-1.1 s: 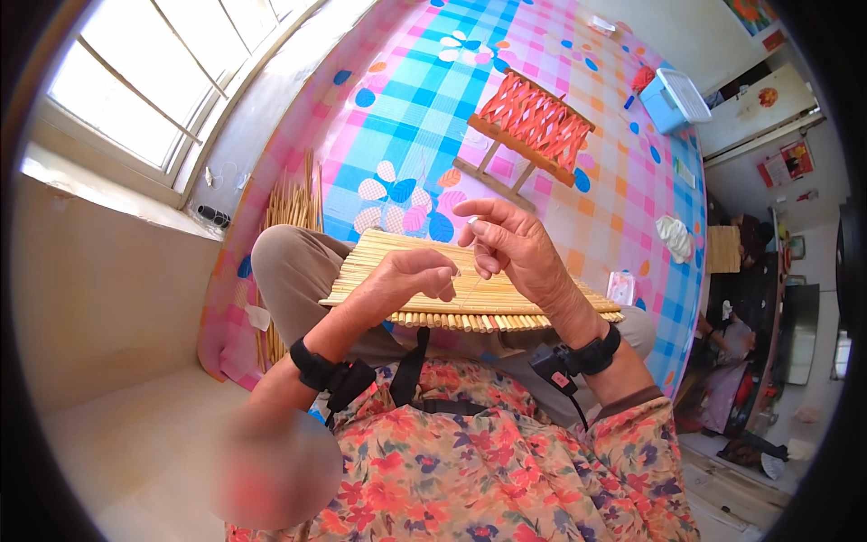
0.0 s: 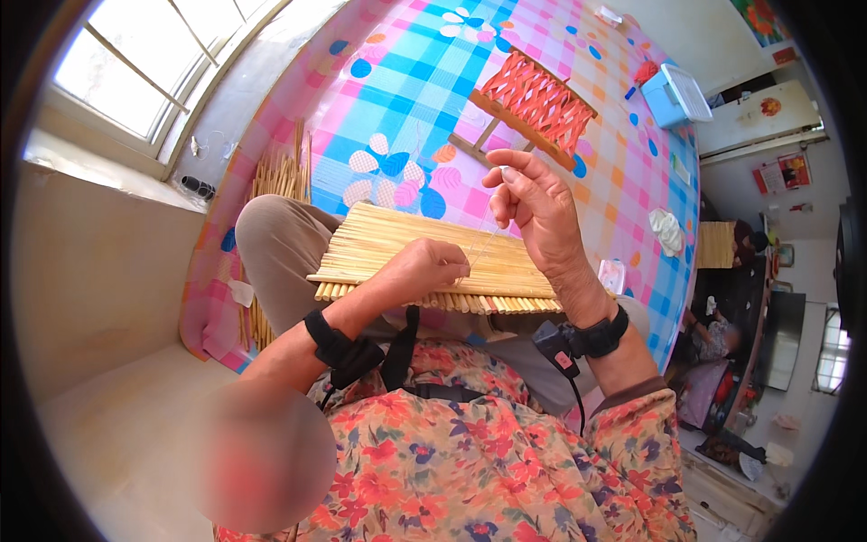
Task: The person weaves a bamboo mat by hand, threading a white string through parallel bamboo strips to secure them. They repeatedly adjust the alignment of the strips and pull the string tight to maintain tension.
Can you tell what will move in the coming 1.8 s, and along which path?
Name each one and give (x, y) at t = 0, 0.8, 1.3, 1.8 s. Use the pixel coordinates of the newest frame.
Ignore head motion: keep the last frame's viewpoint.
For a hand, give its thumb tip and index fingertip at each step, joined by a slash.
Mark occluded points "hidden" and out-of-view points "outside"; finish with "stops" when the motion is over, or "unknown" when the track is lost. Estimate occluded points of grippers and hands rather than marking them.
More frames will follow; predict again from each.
woven bamboo strip mat: (467, 264) (471, 266) (475, 260) (492, 219)
thin white string: (488, 233) (429, 241) (449, 260) (467, 227)
left hand: (465, 270)/(462, 272) (396, 201)/(399, 197) (425, 296)/(435, 277) (459, 227)/(448, 215)
right hand: (509, 171)/(489, 157) (465, 344)/(463, 342) (451, 295)/(446, 280) (459, 235)/(457, 238)

